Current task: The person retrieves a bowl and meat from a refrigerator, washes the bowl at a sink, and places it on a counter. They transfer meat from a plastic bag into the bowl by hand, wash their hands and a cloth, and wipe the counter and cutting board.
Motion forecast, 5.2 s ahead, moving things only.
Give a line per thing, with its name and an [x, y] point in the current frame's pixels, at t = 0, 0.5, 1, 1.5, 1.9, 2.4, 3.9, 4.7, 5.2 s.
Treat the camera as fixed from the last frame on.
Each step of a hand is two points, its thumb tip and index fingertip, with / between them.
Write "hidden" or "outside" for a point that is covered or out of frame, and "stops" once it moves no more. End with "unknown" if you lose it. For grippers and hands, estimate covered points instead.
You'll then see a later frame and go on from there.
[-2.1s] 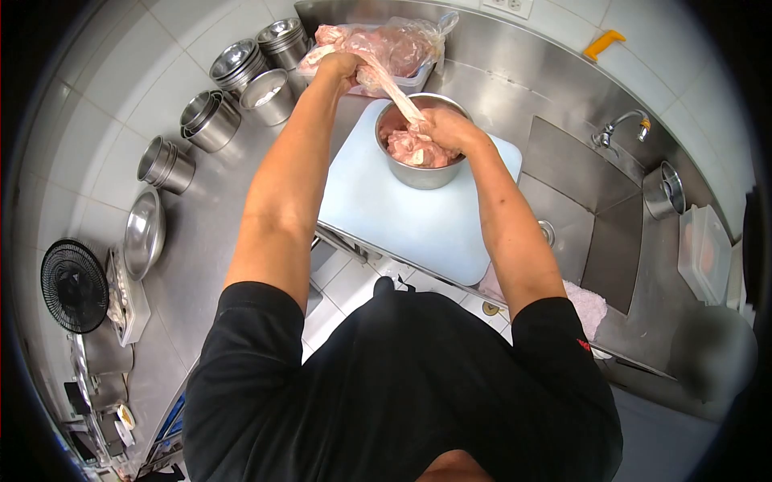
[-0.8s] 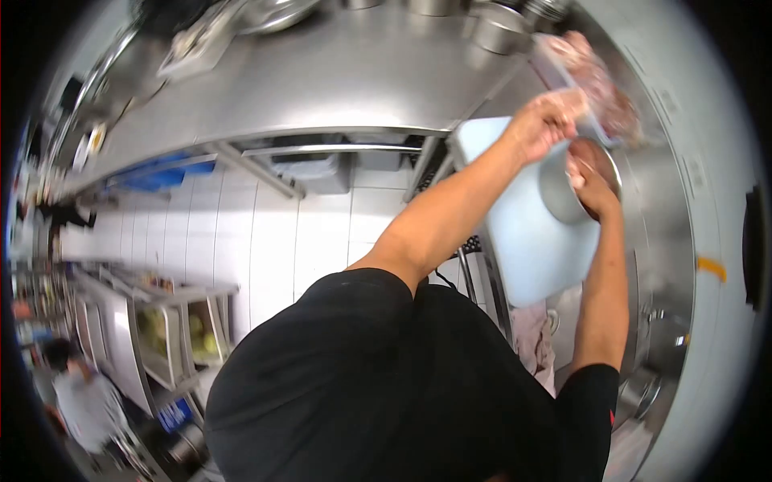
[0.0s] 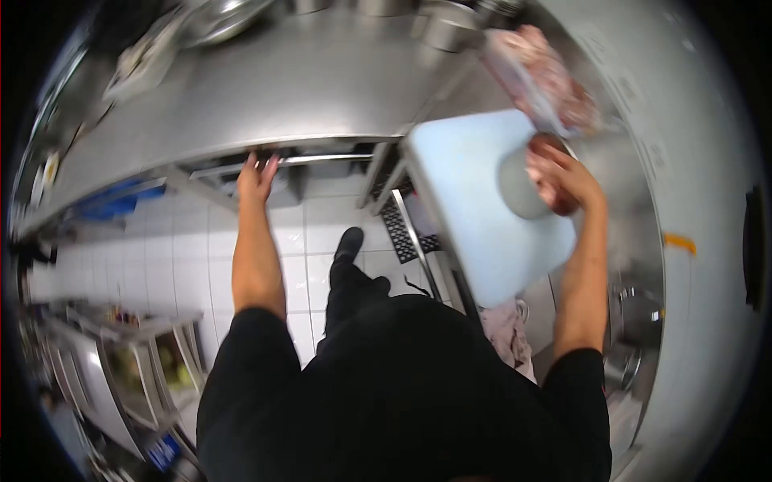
large clear plastic bag of pale meat: [511, 51] [511, 51] [511, 51] [511, 51] [511, 51] [527, 47] [598, 203] [577, 184] [568, 171]
small plastic bag of meat: [532, 37] [532, 37] [534, 34] [544, 45] [557, 31] [562, 62] stops
left hand: [257, 155]/[264, 151] [421, 69]/[427, 74] [536, 48]/[539, 33] [532, 50]/[537, 44] [533, 52]/[537, 43] [525, 45]/[529, 38] [601, 192]/[590, 167] [605, 178]/[607, 174] [573, 138]/[565, 123]
right hand: [540, 165]/[539, 151] [545, 185]/[540, 167] [538, 180]/[534, 173] [535, 178]/[535, 175] [536, 177]/[535, 176] [536, 182]/[535, 177] [598, 210]/[605, 214] [597, 176]/[613, 172] [601, 195]/[611, 181]

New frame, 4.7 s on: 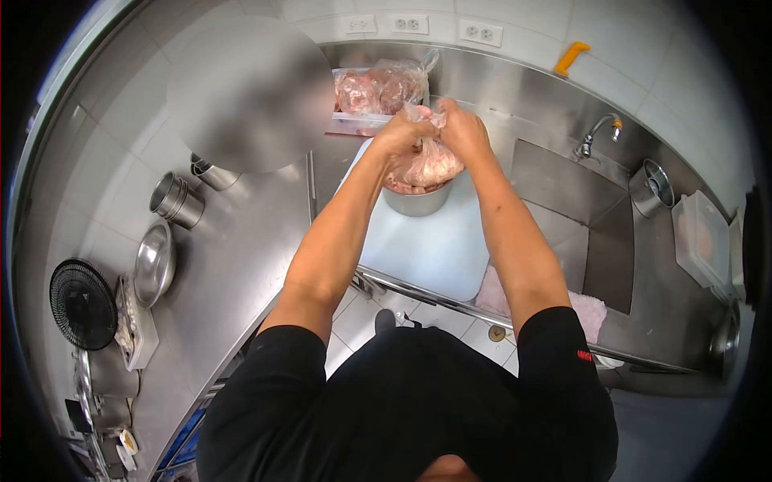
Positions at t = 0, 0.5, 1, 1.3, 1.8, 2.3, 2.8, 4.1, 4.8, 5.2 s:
large clear plastic bag of pale meat: [425, 154] [415, 150] [413, 149] [417, 128] [412, 127] [410, 143] [405, 160] [406, 144] [413, 110] [397, 108]
left hand: [433, 124]/[434, 117] [394, 126]/[383, 120] [394, 120]/[389, 124] [389, 89]/[391, 92] [383, 118]/[387, 111] [391, 123]/[398, 124] [391, 157]/[402, 143] [408, 119]/[414, 116] [403, 77]/[414, 74] [384, 72]/[388, 64]
right hand: [435, 126]/[444, 104] [454, 133]/[450, 112] [490, 142]/[476, 135] [462, 123]/[445, 121] [428, 75]/[419, 73] [413, 87]/[402, 89] [425, 167]/[410, 158] [415, 157]/[421, 151] [401, 111]/[403, 107] [392, 118]/[396, 127]

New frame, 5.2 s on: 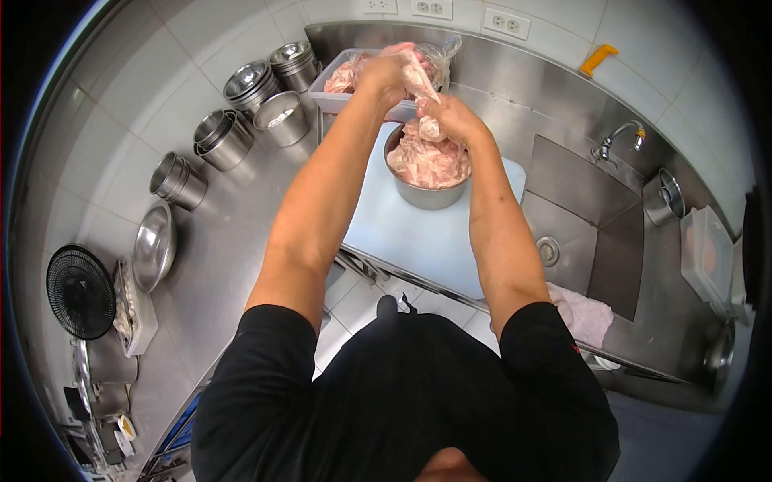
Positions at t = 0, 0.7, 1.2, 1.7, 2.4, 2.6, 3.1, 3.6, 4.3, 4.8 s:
large clear plastic bag of pale meat: [422, 94] [404, 100] [431, 74] [335, 201] hidden hidden hidden hidden hidden hidden
chrome faucet lever: [606, 159] [606, 159] [606, 159] [606, 159] [606, 159] [606, 159] [611, 163] [635, 165] stops
left hand: [412, 56]/[415, 47] [364, 69]/[367, 61] [432, 83]/[426, 71] [332, 217]/[333, 187] [261, 328]/[261, 322] [277, 338]/[286, 326] [533, 246]/[537, 234] [587, 202]/[586, 202] [591, 195]/[600, 205] [598, 202]/[594, 206]
right hand: [417, 104]/[420, 114] [427, 128]/[429, 134] [433, 100]/[435, 98] [427, 114]/[418, 96] [594, 209]/[596, 193] [605, 226]/[610, 209] [601, 183]/[605, 170] [595, 175]/[588, 176] [592, 202]/[586, 206] [608, 172]/[611, 161]

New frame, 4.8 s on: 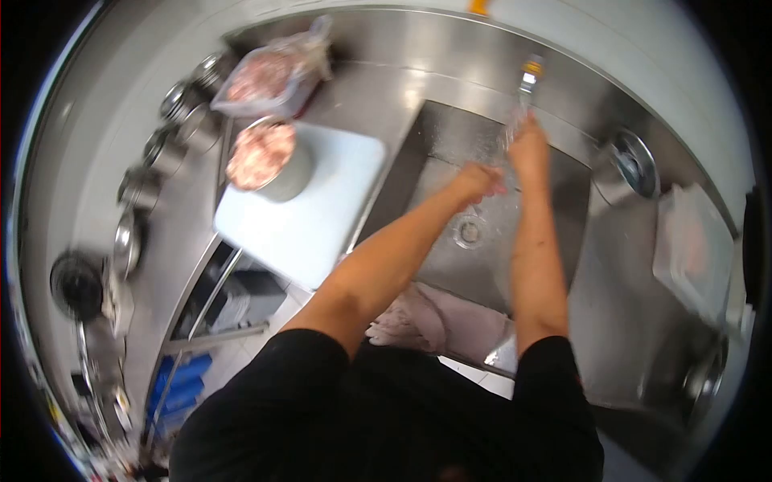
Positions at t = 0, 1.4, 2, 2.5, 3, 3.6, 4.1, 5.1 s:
round steel pot for meat: [270, 159] [258, 172] [214, 172] [165, 210] [147, 222] stops
heap of raw meat pieces: [261, 154] [250, 163] [206, 167] [158, 209] [142, 221] stops
stack of small steel pots: [156, 146] [156, 146] [156, 146] [156, 146] [156, 146] [143, 142] [146, 96] [126, 152]
stack of medium steel pots: [140, 188] [140, 188] [140, 188] [140, 188] [140, 188] [135, 189] [112, 171] [147, 155]
left hand: [498, 174]/[500, 179] [282, 443]/[287, 446] [196, 358]/[201, 358] [228, 388]/[232, 386] [161, 371]/[168, 373] [131, 197]/[119, 188] [111, 182]/[104, 177] [106, 234]/[106, 234]
right hand: [516, 132]/[522, 117] [255, 187]/[272, 179] [214, 191]/[220, 185] [158, 229]/[159, 219] [146, 171]/[142, 156] [146, 149]/[143, 142] [150, 96]/[146, 81] [133, 148]/[126, 142]

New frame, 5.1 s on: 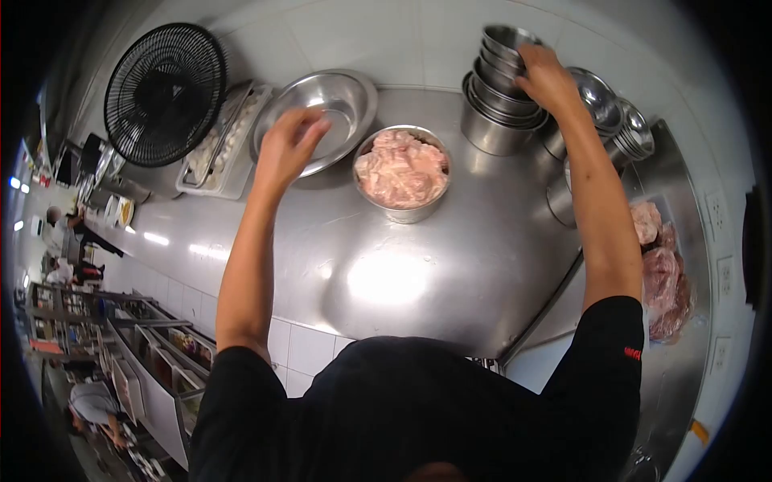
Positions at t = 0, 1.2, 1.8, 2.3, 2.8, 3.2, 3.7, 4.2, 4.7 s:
round steel pot for meat: [403, 176] [425, 204] [436, 214] [435, 212] [445, 220] [443, 217] [448, 217] [451, 218] [441, 216]
heap of raw meat pieces: [402, 170] [418, 196] [430, 206] [432, 203] [447, 210] [452, 203] [450, 203] [450, 196] [433, 201]
left hand: [326, 123]/[320, 114] [348, 207]/[346, 182] [387, 201]/[399, 175] [389, 216]/[388, 178] [399, 226]/[400, 189] [404, 235]/[403, 197] [410, 231]/[401, 194] [409, 230]/[398, 193] [402, 231]/[404, 198]
right hand: [522, 76]/[523, 50] [418, 237]/[427, 216] [431, 247]/[439, 200] [446, 229]/[450, 206] [439, 220]/[457, 193] [434, 202]/[460, 171] [437, 204]/[464, 173] [445, 189]/[460, 149] [430, 223]/[434, 193]

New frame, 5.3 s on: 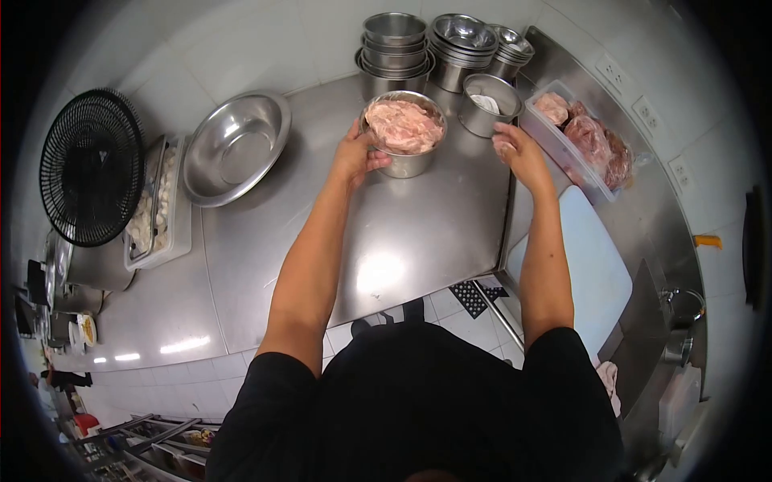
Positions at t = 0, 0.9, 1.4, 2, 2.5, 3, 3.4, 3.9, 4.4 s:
heap of raw meat pieces: [403, 125] [413, 110] stops
crumpled pink cloth: [608, 386] [608, 386] [608, 386] [608, 386] [608, 386] [608, 386] [608, 386] [601, 385] [664, 361]
chrome faucet lever: hidden [677, 318] [663, 303] [662, 290] [662, 290] [662, 290] [662, 290] [662, 290] hidden
left hand: [375, 137]/[368, 121] [333, 265]/[339, 245] [461, 364]/[448, 347] [486, 387]/[474, 376] [660, 329]/[655, 315] [656, 325]/[656, 326] [638, 340]/[637, 329] [605, 313]/[609, 297] [524, 331]/[521, 318]
right hand: [503, 146]/[497, 128] [636, 348]/[641, 341] [653, 319]/[657, 314] [649, 324]/[647, 321] [651, 323]/[649, 319] [658, 320]/[654, 317] [647, 323]/[649, 317] [604, 394]/[613, 379] [691, 357]/[696, 344]

